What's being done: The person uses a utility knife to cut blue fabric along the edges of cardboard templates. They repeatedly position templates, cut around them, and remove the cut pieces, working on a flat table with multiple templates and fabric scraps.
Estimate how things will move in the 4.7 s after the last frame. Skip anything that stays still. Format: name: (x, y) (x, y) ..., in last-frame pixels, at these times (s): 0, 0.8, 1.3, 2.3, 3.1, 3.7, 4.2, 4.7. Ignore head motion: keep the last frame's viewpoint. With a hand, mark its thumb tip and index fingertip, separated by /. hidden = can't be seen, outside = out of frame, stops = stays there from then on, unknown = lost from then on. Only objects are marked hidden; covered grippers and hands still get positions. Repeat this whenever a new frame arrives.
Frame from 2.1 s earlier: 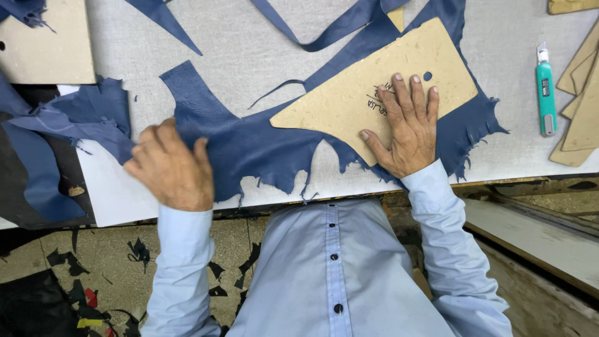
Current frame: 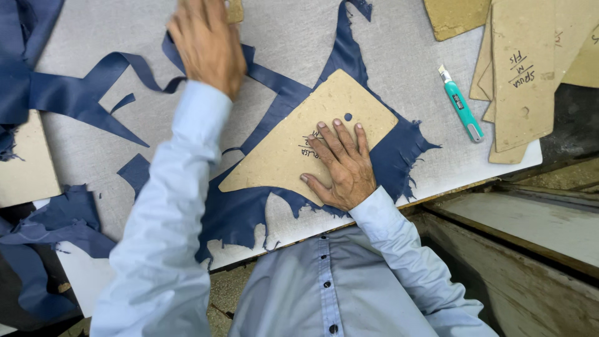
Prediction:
large irregular blue fabric piece: (248, 201) (225, 202) (210, 208) stops
right hand: (305, 178)/(311, 139) (347, 28)/(355, 28) (400, 82)/(404, 76) (372, 152)/(385, 130) (378, 152)/(391, 131) (379, 150)/(392, 130) (366, 146)/(395, 113) (358, 146)/(390, 108)

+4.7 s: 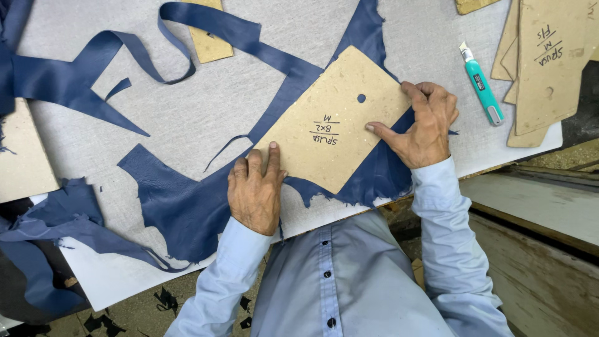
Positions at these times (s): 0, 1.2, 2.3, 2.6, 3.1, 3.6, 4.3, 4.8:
tapered cardboard template marked Bx2: (332, 120) (308, 166) (329, 126) stops
teal utility knife: (481, 84) (481, 84) (473, 75) (489, 78) (444, 124) (371, 55) (468, 147) (376, 127)
left hand: (286, 173)/(274, 146) (271, 181)/(260, 160) (294, 186)/(268, 159) (291, 210)/(249, 181) (313, 215)/(296, 190) (373, 139)/(345, 65) (373, 141)/(343, 66) (349, 199)/(310, 148)
right hand: (369, 130)/(404, 89) (344, 222)/(344, 208) (482, 91)/(488, 75) (483, 89)/(490, 80) (443, 125)/(443, 113) (372, 52)/(371, 37) (467, 144)/(470, 133) (378, 126)/(378, 120)

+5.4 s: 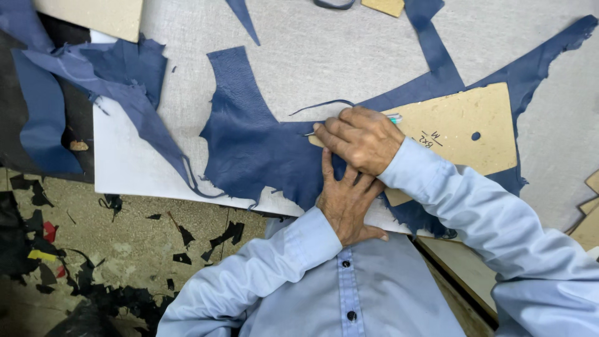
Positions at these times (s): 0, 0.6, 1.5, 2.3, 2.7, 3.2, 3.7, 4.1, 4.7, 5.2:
teal utility knife: (356, 126) (466, 105) outside hidden hidden hidden (399, 235) (445, 244) (452, 209) outside
left hand: (386, 243)/(389, 170) (374, 246)/(383, 170) (364, 239)/(379, 166) (395, 126)/(405, 100) (410, 127)/(405, 98) (342, 151)/(404, 117) (332, 138)/(406, 113) (380, 166)/(436, 139) (383, 199)/(438, 151) (380, 174)/(434, 151)
right hand: (328, 141)/(316, 127) (427, 116)/(414, 101) (579, 100)/(581, 91) (313, 163)/(316, 149) (323, 176)/(319, 160) (369, 182)/(356, 161) (399, 245)/(401, 229) (423, 233)/(422, 224) (405, 226)/(397, 214) (585, 178)/(585, 169)

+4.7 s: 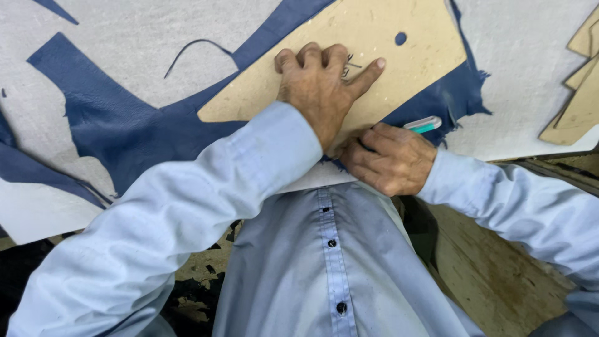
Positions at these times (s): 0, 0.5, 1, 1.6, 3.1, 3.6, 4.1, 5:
tapered cardboard template marked Bx2: (356, 67) (356, 67) (346, 61) (400, 83) outside stops
teal utility knife: (407, 129) outside (444, 90) (542, 130) (470, 48) hidden hidden (543, 182)
tapered blue fabric panel: hidden hidden hidden (358, 35) (360, 61) (291, 88) outside (396, 181)
left hand: (334, 142)/(377, 63) (320, 116)/(371, 66) (312, 146)/(285, 69) (306, 168)/(292, 115) (282, 155)/(220, 104) (257, 137)/(179, 100) (257, 134)/(176, 95) (282, 172)/(290, 163)
right hand: (361, 165)/(347, 156) (570, 31)/(565, 18) (420, 76)/(457, 36) (520, 90)/(527, 80) (440, 21)/(444, 37) (339, 65)/(346, 56) (547, 53)/(571, 31) (510, 148)/(515, 134)

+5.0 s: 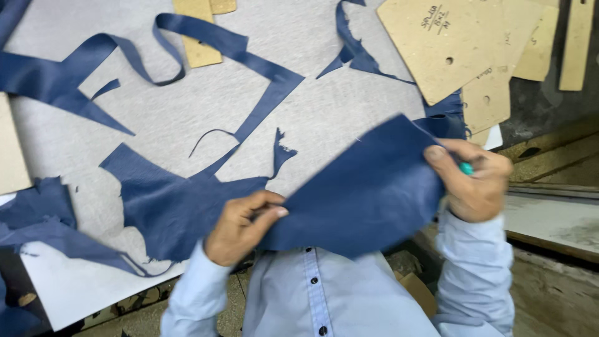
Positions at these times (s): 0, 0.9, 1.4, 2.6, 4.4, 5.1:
tapered cardboard template marked Bx2: (440, 39) (344, 125) (301, 163) (274, 168) hidden hidden
teal utility knife: (465, 168) (394, 138) (366, 126) (336, 127) (368, 134) (315, 170)
tapered blue fabric panel: (365, 192) (259, 170) (214, 173) (228, 136) hidden hidden
left hand: (282, 214)/(288, 207) (175, 164)/(166, 156) (163, 147)/(166, 144) (152, 142)/(159, 141) outside (294, 290)/(298, 272)

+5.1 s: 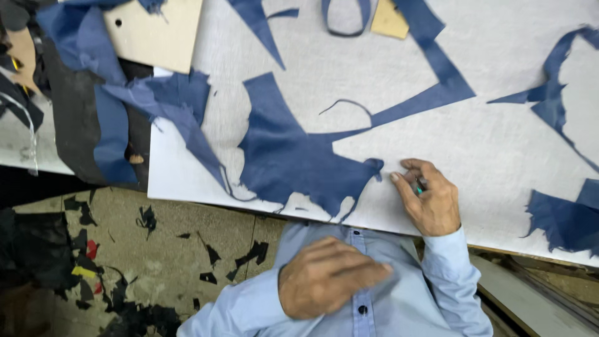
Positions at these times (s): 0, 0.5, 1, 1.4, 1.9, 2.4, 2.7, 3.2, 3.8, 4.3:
teal utility knife: (418, 187) (387, 187) (469, 206) (421, 241) (451, 238) (413, 248) (450, 286) (536, 250) (538, 257) (528, 255)
large irregular blue fabric piece: (295, 159) (295, 164) (417, 166) (414, 161) stops
left hand: (358, 289)/(370, 277) (315, 252)/(311, 232) (347, 210)/(348, 189) (358, 192)/(371, 180) (389, 207)/(393, 169) (378, 253)/(388, 186) (402, 239)/(416, 173) (460, 244)/(475, 196) (466, 244)/(463, 215) (464, 238)/(462, 220)
right hand: (398, 175)/(410, 162) (370, 178)/(384, 174) (454, 181)/(477, 170) (410, 226)/(422, 208) (417, 200)/(426, 177) (410, 240)/(421, 222) (447, 261)/(465, 250) (530, 237)/(551, 233) (524, 244)/(544, 241) (505, 241)/(514, 240)

